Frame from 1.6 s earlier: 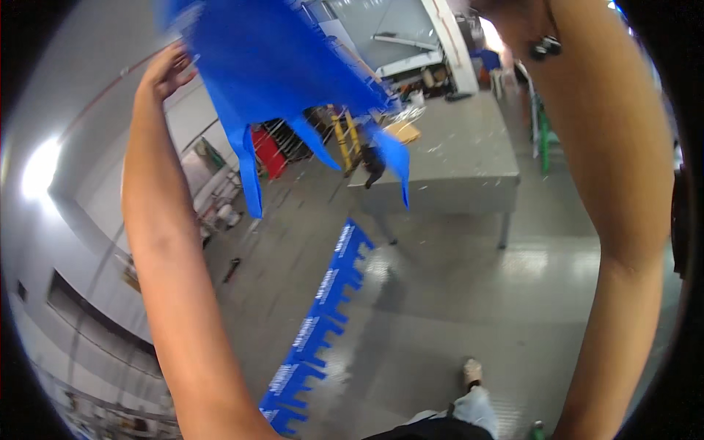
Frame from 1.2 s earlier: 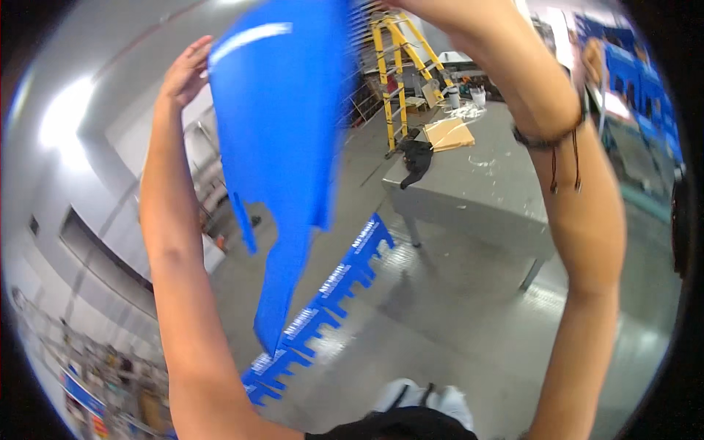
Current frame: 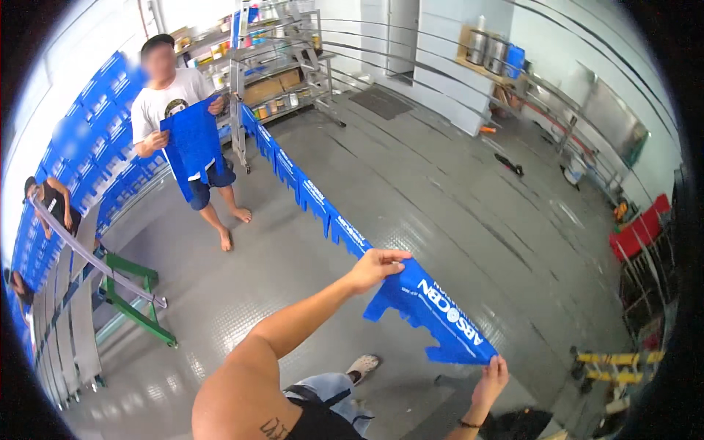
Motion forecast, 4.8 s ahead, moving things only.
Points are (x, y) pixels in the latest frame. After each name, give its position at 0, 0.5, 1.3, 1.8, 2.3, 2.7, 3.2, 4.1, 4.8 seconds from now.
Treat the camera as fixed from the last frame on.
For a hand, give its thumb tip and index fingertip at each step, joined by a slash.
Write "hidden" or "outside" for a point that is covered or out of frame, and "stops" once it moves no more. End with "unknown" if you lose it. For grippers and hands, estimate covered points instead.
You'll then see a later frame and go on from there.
blue printed tote bag: (431, 310) (509, 317) (559, 322) (533, 359) (518, 358) (515, 369) (516, 395) (514, 419) (528, 432)
left hand: (400, 267)/(406, 256) (398, 215)/(409, 183) (506, 243)/(513, 231) (477, 342)/(486, 325) (497, 334)/(502, 324) (408, 316)/(410, 313) (342, 298)/(345, 295) (518, 402)/(527, 400) (487, 386)/(503, 386)
right hand: (494, 359)/(493, 356) (542, 352)/(570, 327) (585, 320)/(585, 306) (541, 403)/(548, 395) (551, 396)/(552, 394) (544, 389)/(546, 384) (549, 411)/(553, 408) (461, 410)/(463, 412) (463, 412)/(464, 413)

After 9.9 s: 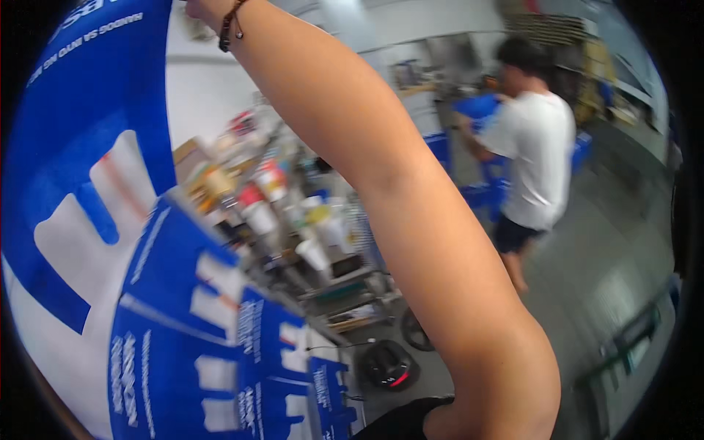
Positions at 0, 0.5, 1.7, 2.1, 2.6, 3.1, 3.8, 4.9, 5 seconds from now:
blue printed tote bag: (93, 99) (491, 1) (640, 192) (632, 164) (610, 115) (595, 90) (598, 102) (613, 96) (611, 90)

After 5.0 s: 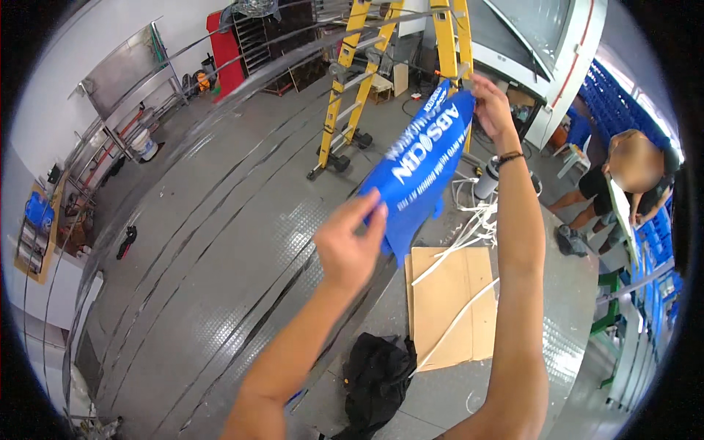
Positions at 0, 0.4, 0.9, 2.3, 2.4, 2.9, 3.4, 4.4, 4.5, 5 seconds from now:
blue printed tote bag: (420, 165) (369, 107) (380, 201) (402, 188) (399, 183) (384, 191) (384, 191) hidden hidden hidden
left hand: (381, 211)/(374, 194) (313, 136)/(303, 112) (335, 255)/(326, 238) (376, 261)/(371, 241) (370, 248)/(364, 228) (322, 327)/(315, 300) outside/(241, 439) unknown
right hand: (476, 88)/(471, 74) (454, 44)/(447, 28) (413, 142)/(403, 126) (423, 129)/(412, 120) (419, 121)/(409, 112) (443, 128)/(441, 125) outside/(271, 438) outside outside unknown

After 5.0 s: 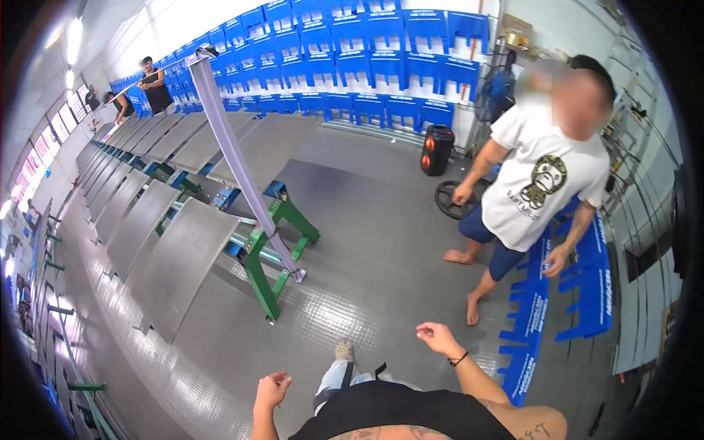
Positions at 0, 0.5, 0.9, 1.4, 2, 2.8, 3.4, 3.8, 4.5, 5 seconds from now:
blue printed tote bag: hidden hidden hidden outside outside outside outside (480, 13) (584, 105) (659, 274)
left hand: (287, 379)/(281, 374) (250, 346)/(248, 350) (279, 91)/(282, 93) (276, 45)/(272, 42) outside outside unknown
right hand: (417, 336)/(417, 330) (419, 298)/(419, 301) (277, 87)/(274, 83) (270, 35)/(268, 28) outside outside unknown

